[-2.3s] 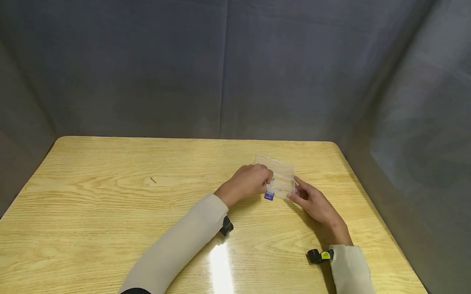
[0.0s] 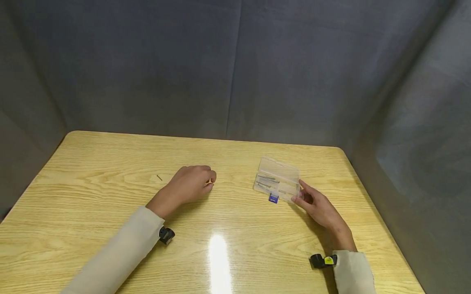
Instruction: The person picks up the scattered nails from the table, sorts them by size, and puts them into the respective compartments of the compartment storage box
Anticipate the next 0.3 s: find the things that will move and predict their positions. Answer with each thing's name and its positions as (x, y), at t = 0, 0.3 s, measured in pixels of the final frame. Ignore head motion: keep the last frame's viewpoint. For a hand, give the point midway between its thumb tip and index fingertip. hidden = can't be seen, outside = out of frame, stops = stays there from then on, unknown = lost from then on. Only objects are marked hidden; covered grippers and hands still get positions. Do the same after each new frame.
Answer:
left hand: (214, 182) (198, 181)

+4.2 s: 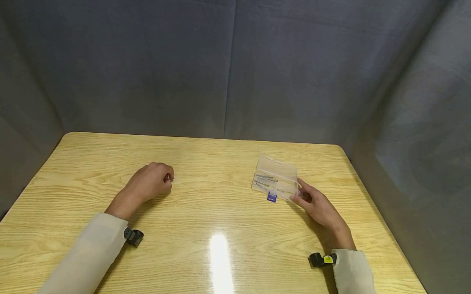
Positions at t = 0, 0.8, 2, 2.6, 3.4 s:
short dark metal nail: hidden hidden (243, 186) (264, 188) hidden
left hand: (174, 179) (202, 180) (242, 184) (261, 184) (283, 186)

